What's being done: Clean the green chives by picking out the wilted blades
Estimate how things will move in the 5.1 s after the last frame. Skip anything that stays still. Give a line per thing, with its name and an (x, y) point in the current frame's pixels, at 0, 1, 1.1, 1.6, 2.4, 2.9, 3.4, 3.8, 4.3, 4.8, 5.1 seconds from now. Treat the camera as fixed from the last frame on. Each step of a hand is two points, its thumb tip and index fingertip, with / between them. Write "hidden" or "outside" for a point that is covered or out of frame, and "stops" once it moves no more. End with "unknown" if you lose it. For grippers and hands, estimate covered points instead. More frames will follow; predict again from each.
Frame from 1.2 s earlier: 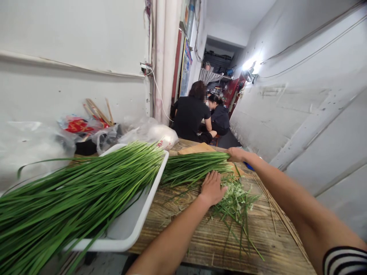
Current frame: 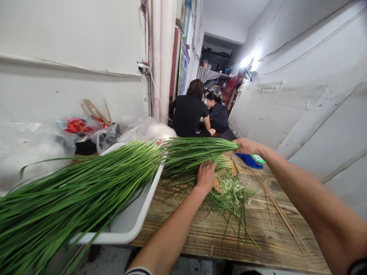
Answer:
bunch of green chives: (198, 147) (239, 129) (238, 139) (221, 226) (204, 216) (202, 220) (199, 214) stops
left hand: (210, 171)/(215, 163) (245, 193)/(248, 184) (271, 214)/(272, 192) (292, 194)/(288, 207) (224, 192)/(228, 191) (222, 189)/(223, 190) (222, 186)/(218, 187) (222, 187)/(217, 186) stops
right hand: (237, 152)/(236, 151) (289, 139)/(292, 139) (296, 142)/(294, 142) (289, 185)/(284, 187) (227, 175)/(228, 181) (229, 179)/(227, 178) (235, 173)/(235, 176) (232, 178)/(233, 183) (232, 173)/(236, 181) (249, 168)/(246, 180) (242, 176)/(242, 181)

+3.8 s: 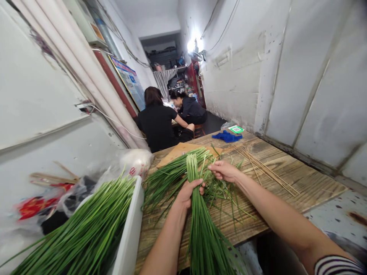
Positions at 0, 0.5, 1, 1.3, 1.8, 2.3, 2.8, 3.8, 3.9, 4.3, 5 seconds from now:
few loose chive blades: hidden hidden hidden hidden hidden hidden hidden (212, 175) (218, 185) (227, 194) (232, 193)
right hand: (209, 166)/(215, 169) (211, 160)/(218, 165) (222, 148)/(226, 160) (216, 159)/(221, 163) (218, 163)/(216, 162) (223, 149)/(229, 156) (214, 162)/(219, 163) (211, 159)/(213, 164) (212, 159)/(214, 163) (205, 163)/(212, 167) (207, 154)/(217, 161)

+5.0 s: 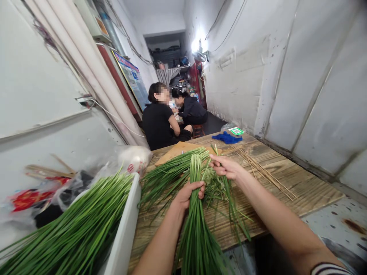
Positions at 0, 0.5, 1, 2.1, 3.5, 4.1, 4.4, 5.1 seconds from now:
right hand: (206, 155)/(216, 162) (205, 165)/(212, 168) (211, 164)/(215, 168) (215, 155)/(218, 159) (212, 163)/(214, 165) (211, 162)/(215, 165) (212, 162)/(214, 165) (210, 163)/(210, 164)

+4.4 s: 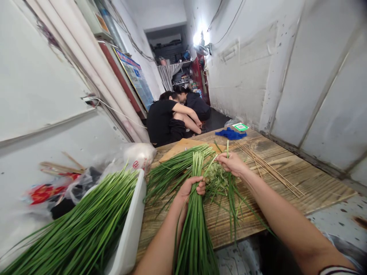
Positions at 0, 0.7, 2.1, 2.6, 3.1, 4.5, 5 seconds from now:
bunch of green chives: (195, 209) (196, 207) (201, 212) (206, 210) (204, 210) (200, 210) (201, 209)
few loose chive blades: (231, 188) (231, 189) (229, 195) (230, 194) (231, 192) (236, 190) (226, 192)
left hand: (204, 178)/(202, 181) (202, 178)/(200, 182) (209, 183)/(213, 184) (208, 175)/(209, 177) (209, 176)/(207, 178) stops
right hand: (215, 159)/(218, 161) (214, 159)/(214, 160) (208, 164)/(214, 167) (210, 163)/(215, 165) (213, 158)/(218, 163) stops

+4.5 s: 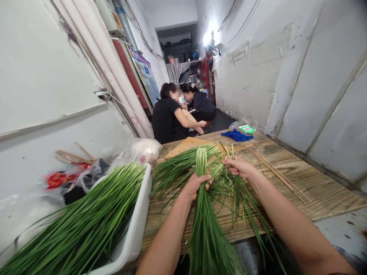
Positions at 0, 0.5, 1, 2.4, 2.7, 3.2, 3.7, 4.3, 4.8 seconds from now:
few loose chive blades: (241, 191) (231, 192) (226, 192) (240, 189) stops
left hand: (213, 176)/(209, 176) (214, 176)/(211, 177) (217, 176)/(213, 178) (213, 176)/(209, 176) (213, 176)/(209, 176) (213, 175)/(208, 176) (212, 175)/(207, 176) (209, 174)/(205, 180) (206, 173)/(201, 177)
right hand: (221, 163)/(227, 164) (220, 160)/(225, 161) (222, 160)/(227, 161) (223, 160)/(228, 162) (222, 159)/(227, 162) (223, 159)/(227, 162) (224, 159)/(227, 161) (226, 153)/(233, 157) (223, 159)/(223, 159)

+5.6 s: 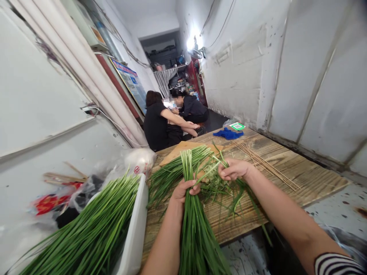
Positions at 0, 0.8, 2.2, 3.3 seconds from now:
bunch of green chives: (193, 212) (194, 210) (196, 210) (208, 207)
few loose chive blades: (242, 187) (246, 180) (241, 184) (229, 185)
left hand: (197, 182)/(195, 182) (200, 179)/(198, 178) (201, 180)/(198, 179) (209, 175)/(211, 178)
right hand: (222, 175)/(224, 178) (224, 171)/(230, 175) (216, 171)/(221, 172) (213, 152)/(221, 161)

